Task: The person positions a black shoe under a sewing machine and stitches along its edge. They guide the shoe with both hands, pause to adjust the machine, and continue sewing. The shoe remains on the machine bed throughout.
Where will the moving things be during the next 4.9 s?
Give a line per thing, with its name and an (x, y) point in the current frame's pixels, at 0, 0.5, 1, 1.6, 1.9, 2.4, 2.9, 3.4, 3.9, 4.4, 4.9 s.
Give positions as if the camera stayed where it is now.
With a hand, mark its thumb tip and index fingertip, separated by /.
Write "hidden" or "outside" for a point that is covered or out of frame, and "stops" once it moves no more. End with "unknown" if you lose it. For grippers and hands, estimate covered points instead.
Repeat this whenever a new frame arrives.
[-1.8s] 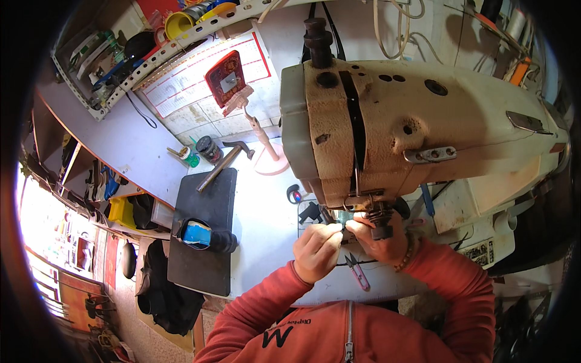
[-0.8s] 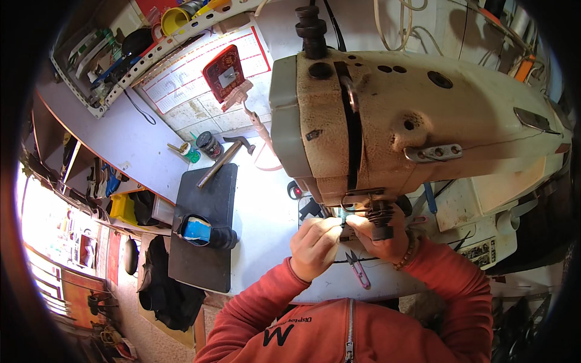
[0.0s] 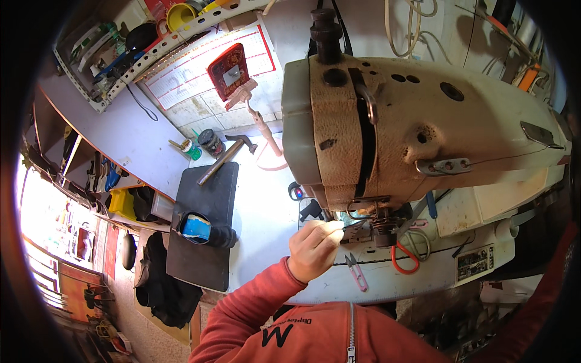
black leather shoe: (350, 216) (352, 216) (351, 217) (351, 212) (351, 210) (351, 206) (380, 209) (383, 209) (370, 204) (361, 205) (357, 202)
red-handled scissors: (409, 240) (409, 240) (409, 240) (409, 240) (409, 240) (409, 240) (405, 249) (443, 270) (421, 226) stops
left hand: (334, 236)/(340, 233) (335, 236)/(340, 232) (334, 236)/(341, 232) (331, 235)/(336, 230) (333, 237)/(328, 232) (327, 235)/(325, 228) (329, 232)/(333, 227) (331, 233)/(334, 228) (328, 236)/(328, 229) (323, 235)/(320, 228) (326, 234)/(315, 224)

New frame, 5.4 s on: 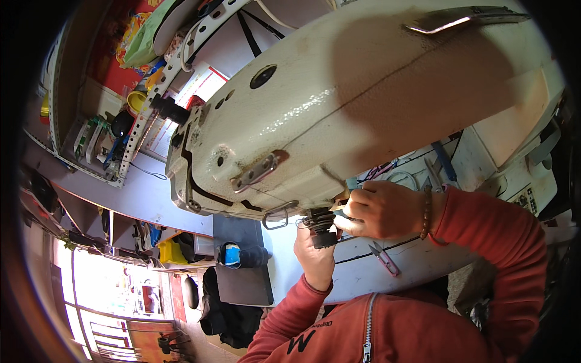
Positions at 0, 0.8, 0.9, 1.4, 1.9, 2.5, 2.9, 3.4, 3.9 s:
black leather shoe: (351, 188) (347, 188) (349, 188) (341, 219) (340, 216) (341, 212) (341, 211) (354, 209) (351, 208)
left hand: (329, 228)/(323, 228) (325, 226)/(325, 232) (327, 225)/(327, 230) (336, 234)/(326, 224) (339, 232)/(329, 220) stops
right hand: (356, 229)/(342, 223) (354, 227)/(344, 224) (355, 227)/(343, 224) (360, 227)/(349, 221) (357, 229)/(354, 224) (358, 225)/(355, 218) (356, 229)/(359, 223) (353, 231)/(351, 230) (344, 230)/(348, 227)

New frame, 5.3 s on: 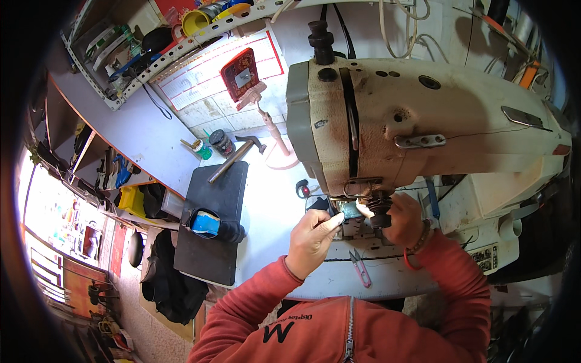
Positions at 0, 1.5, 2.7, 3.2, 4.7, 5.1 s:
black leather shoe: (354, 210) (380, 210) (380, 209) (383, 208) (357, 208) (350, 209)
pink thread snips: (360, 269) hidden (353, 238) (343, 249) stops
right hand: (372, 218)/(368, 210) (368, 248)/(372, 239) (368, 244)/(376, 243) (348, 231)/(347, 226) (374, 215)/(376, 207) (377, 219)/(384, 217)

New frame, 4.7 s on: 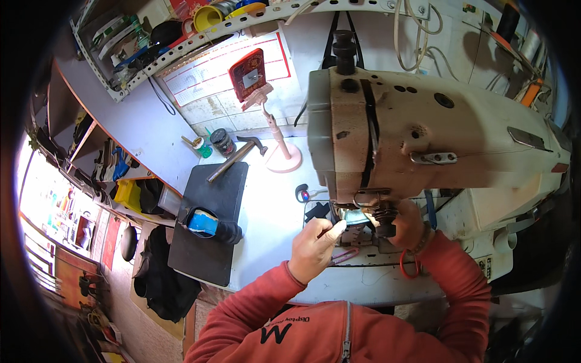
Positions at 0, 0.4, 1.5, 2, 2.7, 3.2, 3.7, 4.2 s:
right hand: (373, 223)/(376, 216) (376, 227)/(384, 225) (369, 226)/(364, 218) (371, 233)/(384, 232) (373, 228)/(369, 224) (370, 228)/(383, 230) (370, 227)/(379, 227) (371, 224)/(379, 225)

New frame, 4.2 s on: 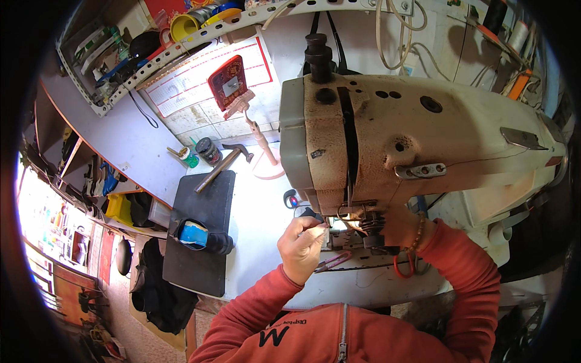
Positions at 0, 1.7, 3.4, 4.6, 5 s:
black leather shoe: (341, 221) (385, 224) (387, 217) (387, 217) (379, 213)
left hand: (324, 230)/(323, 228) (335, 163)/(344, 152) (326, 186)/(334, 169) (325, 192)/(334, 170) (321, 191)/(330, 167)
right hand: (361, 228)/(370, 228) (561, 145)/(563, 133) (559, 170)/(561, 155) (360, 257)/(366, 250) (355, 231)/(362, 229)

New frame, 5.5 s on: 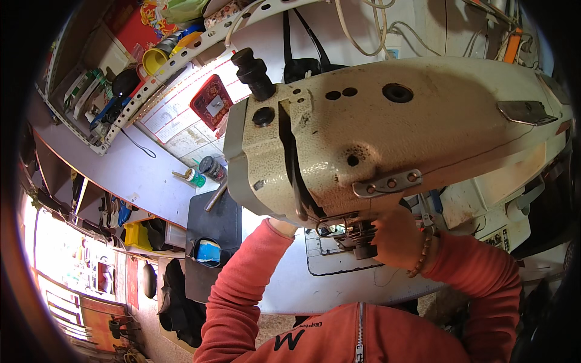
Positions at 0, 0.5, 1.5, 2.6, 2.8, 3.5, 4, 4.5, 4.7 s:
left hand: (319, 198)/(323, 170) (318, 199)/(322, 169) (327, 196)/(333, 163) (327, 195)/(334, 159) (329, 196)/(336, 159) (324, 200)/(332, 160) stops

